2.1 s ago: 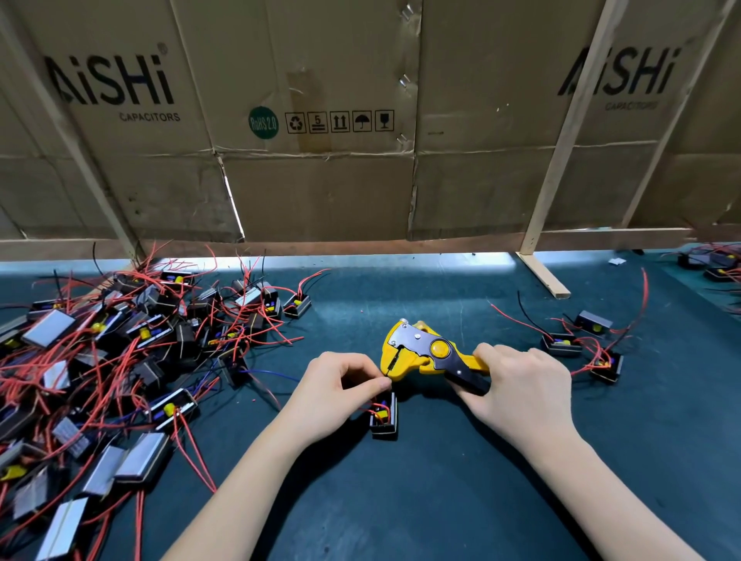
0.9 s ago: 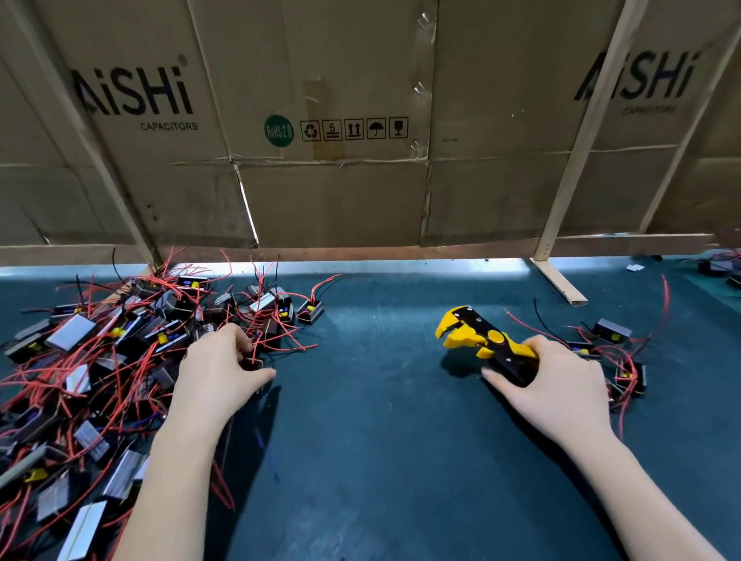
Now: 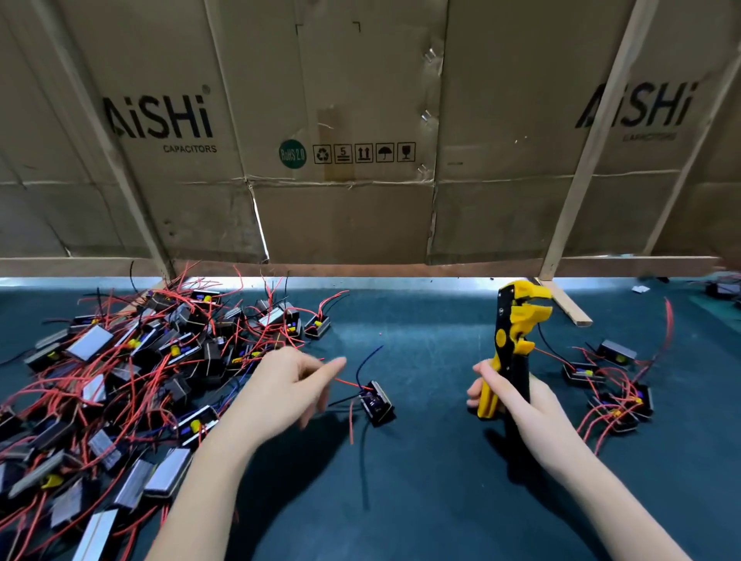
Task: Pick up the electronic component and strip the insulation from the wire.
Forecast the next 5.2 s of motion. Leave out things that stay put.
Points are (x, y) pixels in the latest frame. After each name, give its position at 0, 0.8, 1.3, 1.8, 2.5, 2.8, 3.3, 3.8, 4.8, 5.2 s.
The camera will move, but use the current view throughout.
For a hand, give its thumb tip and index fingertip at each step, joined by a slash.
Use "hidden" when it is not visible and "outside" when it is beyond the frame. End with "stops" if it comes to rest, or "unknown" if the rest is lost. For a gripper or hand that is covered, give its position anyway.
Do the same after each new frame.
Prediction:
yellow and black wire stripper: (514, 333) (453, 360) (481, 342) (441, 343) (435, 348) (436, 346) (458, 339) (433, 355) (433, 354) (475, 320)
black component with red, blue and brown wires: (376, 404) (391, 404) (375, 424) (358, 422) (357, 421) (357, 421) (357, 427) (367, 427) (376, 422) (418, 364)
left hand: (342, 359)/(321, 404) (372, 366)/(368, 349) (386, 369)/(400, 379) (373, 373)/(386, 387) (377, 367)/(383, 388) (380, 368)/(377, 372) (375, 385)/(373, 403) (391, 377)/(400, 394) (381, 378)/(382, 396) (390, 398)/(376, 360)
right hand: (481, 372)/(473, 380) (447, 399)/(465, 401) (474, 377)/(509, 369) (450, 367)/(489, 356) (445, 369)/(483, 365) (450, 368)/(487, 375) (466, 371)/(511, 359) (440, 381)/(478, 364) (448, 386)/(489, 367) (470, 352)/(510, 342)

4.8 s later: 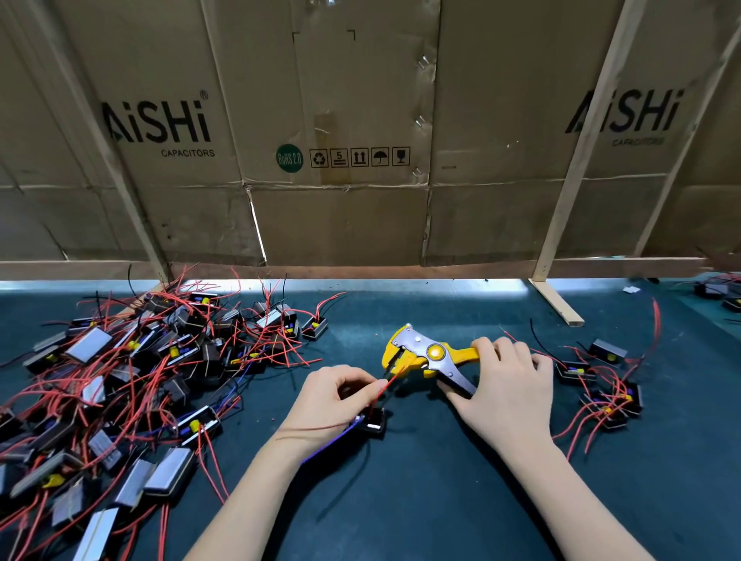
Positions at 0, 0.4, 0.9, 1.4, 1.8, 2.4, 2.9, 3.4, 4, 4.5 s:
yellow and black wire stripper: (428, 354) (469, 321) (443, 319) (434, 323) (475, 331) (482, 310) (475, 316) (463, 331) (438, 344) (434, 343)
black component with red, blue and brown wires: (373, 421) (413, 364) (441, 381) (477, 378) (509, 375) (563, 371) stops
silver-sided component with red and dark wires: hidden hidden hidden hidden hidden (373, 394) (357, 395) (357, 380) (355, 403) (355, 406)
left hand: (378, 378)/(379, 396) (386, 398)/(372, 360) (420, 408)/(433, 364) (277, 368)/(283, 325) (281, 348)/(268, 348) (361, 398)/(362, 399) (379, 394)/(374, 383) (384, 370)/(387, 366) (369, 359)/(370, 371) (370, 361)/(370, 375)
right hand: (443, 386)/(483, 366) (464, 352)/(504, 342) (428, 360)/(439, 348) (419, 350)/(449, 374) (472, 352)/(517, 363) (463, 338)/(493, 344) (458, 344)/(488, 352) (461, 364)/(506, 358) (443, 377)/(485, 366) (446, 378)/(484, 370)

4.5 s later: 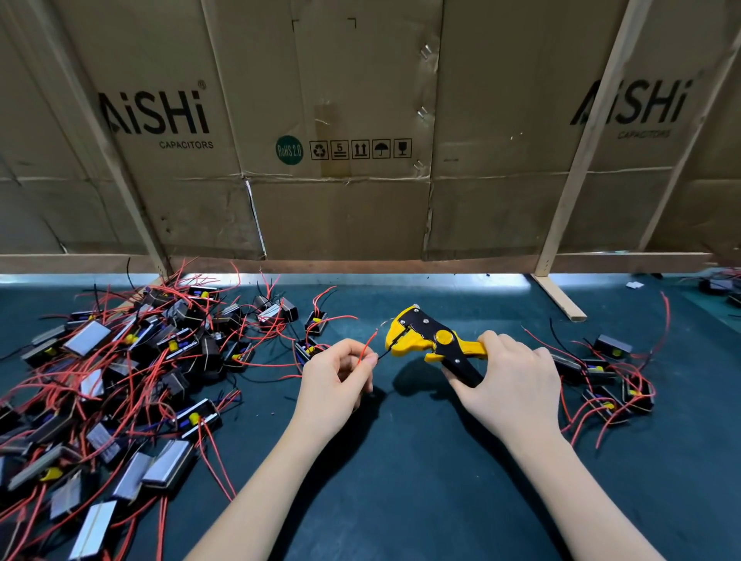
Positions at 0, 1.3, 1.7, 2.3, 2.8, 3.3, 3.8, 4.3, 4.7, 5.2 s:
yellow and black wire stripper: (435, 338) (434, 340) (426, 343) (426, 344) (441, 333) (485, 304) (504, 294) (476, 331) (486, 313) (436, 346)
silver-sided component with red and dark wires: (355, 400) (349, 413) (349, 414) (348, 415) (348, 416) (372, 400) (561, 370) stops
black component with red and blue wires: hidden hidden hidden hidden hidden (345, 365) (354, 386) (358, 388) (349, 389) (352, 392)
left hand: (370, 356)/(371, 370) (365, 346)/(357, 380) (370, 352)/(372, 382) (370, 354)/(372, 383) (381, 349)/(373, 380) (406, 397)/(410, 390) (355, 363)/(364, 353) (339, 352)/(354, 363) (367, 389)/(378, 381) (365, 374)/(364, 377)
right hand: (447, 373)/(485, 365) (439, 374)/(482, 363) (429, 375)/(471, 366) (432, 379)/(472, 379) (442, 365)/(487, 357) (476, 331)/(518, 328) (475, 329)/(478, 344) (474, 356)/(515, 369) (468, 345)/(503, 352) (444, 381)/(485, 361)

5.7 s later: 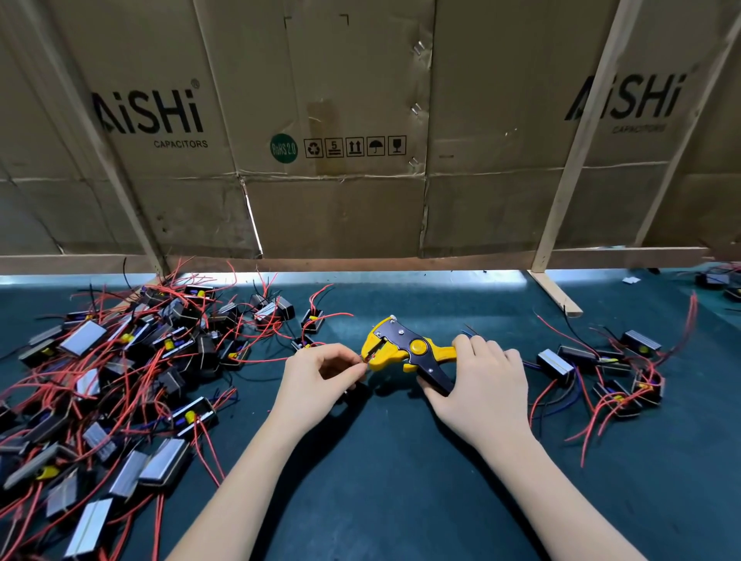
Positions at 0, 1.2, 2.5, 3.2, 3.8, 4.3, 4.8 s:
yellow and black wire stripper: (411, 348) (417, 344) (420, 336) (437, 323) (477, 334) (456, 328) (454, 329)
black component with red and black wires: (303, 344) (303, 344) (303, 344) (340, 338) (345, 357) (345, 357) (343, 364)
left hand: (361, 370)/(362, 374) (361, 370)/(363, 373) (366, 375)/(357, 358) (337, 352)/(344, 327) (349, 374)/(359, 387) (359, 369)/(348, 324) (351, 376)/(346, 361)
right hand: (422, 379)/(461, 368) (428, 374)/(469, 359) (428, 360)/(470, 345) (429, 355)/(461, 345) (469, 353)/(511, 347) (449, 356)/(485, 352) (447, 357)/(481, 355)

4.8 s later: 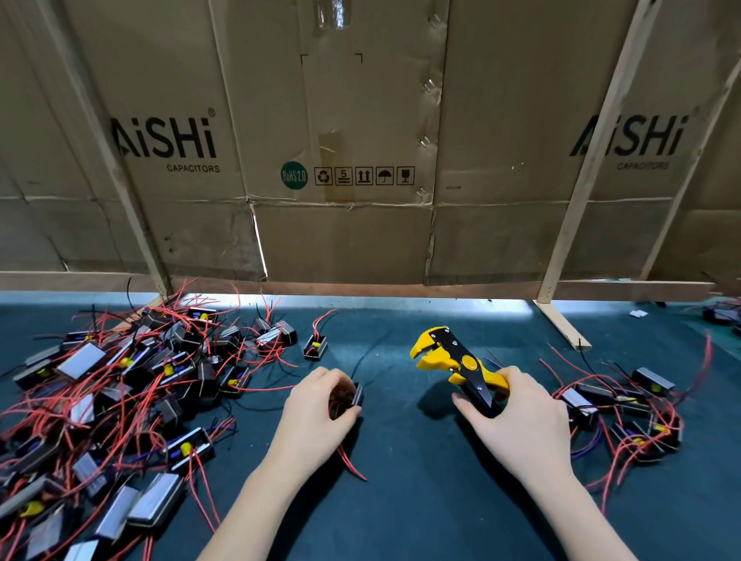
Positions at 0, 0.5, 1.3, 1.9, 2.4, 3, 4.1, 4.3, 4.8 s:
yellow and black wire stripper: (461, 362) (468, 360) (469, 359) (471, 360) (471, 358) (469, 361) (424, 384) stops
black component with red and black wires: (347, 396) (306, 378) stops
black component with yellow spot and red wires: hidden hidden (270, 372) (398, 456) (397, 448) (357, 431) (356, 431) (359, 436) (361, 437)
left hand: (355, 409)/(350, 392) (229, 358)/(202, 323) (246, 328)/(250, 317) (382, 409)/(391, 402) (392, 446)/(415, 447) (377, 434)/(396, 427) (373, 409)/(376, 414) (374, 409)/(375, 414) (378, 420)/(373, 404)
right hand: (454, 392)/(489, 390) (461, 390)/(496, 388) (462, 391)/(499, 388) (462, 390)/(499, 388) (465, 387)/(501, 386) (463, 388)/(499, 383) (439, 418)/(477, 406) (441, 419)/(479, 410) (443, 405)/(481, 414)

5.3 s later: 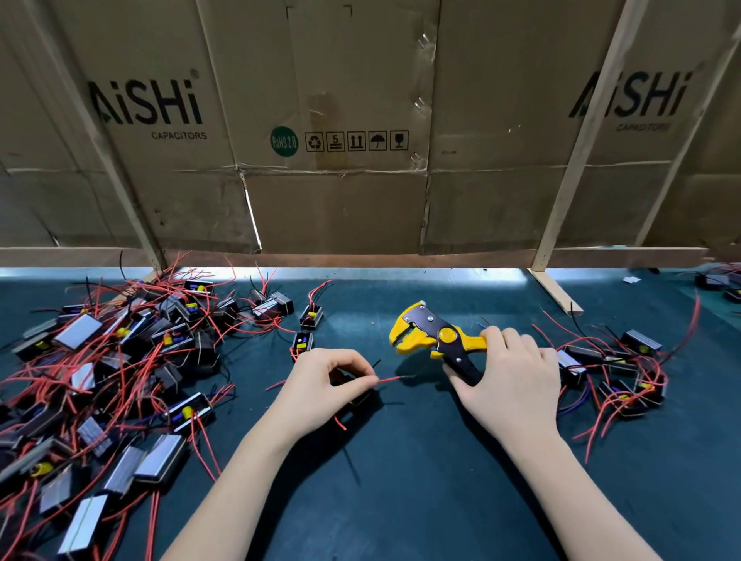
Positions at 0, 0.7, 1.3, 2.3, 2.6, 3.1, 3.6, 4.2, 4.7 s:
yellow and black wire stripper: (440, 335) (432, 347) (445, 344) (445, 340) (420, 348) (422, 346) (421, 347) (461, 316) (435, 345)
black component with yellow spot and red wires: (354, 393) (356, 389) (359, 385) (349, 385) (350, 390) (351, 392) (351, 393) (385, 395) (455, 412)
left hand: (374, 380)/(372, 386) (371, 369)/(370, 376) (379, 375)/(368, 356) (361, 362)/(371, 387) (362, 365)/(364, 392) (361, 366)/(366, 393) (363, 369)/(368, 395) (383, 376)/(379, 362) (271, 369)/(244, 377)
right hand: (450, 369)/(490, 354) (445, 385)/(482, 368) (450, 371)/(490, 359) (450, 372)/(488, 357) (428, 382)/(466, 367) (424, 373)/(462, 365) (427, 372)/(465, 371) (457, 345)/(498, 336) (440, 374)/(473, 352)

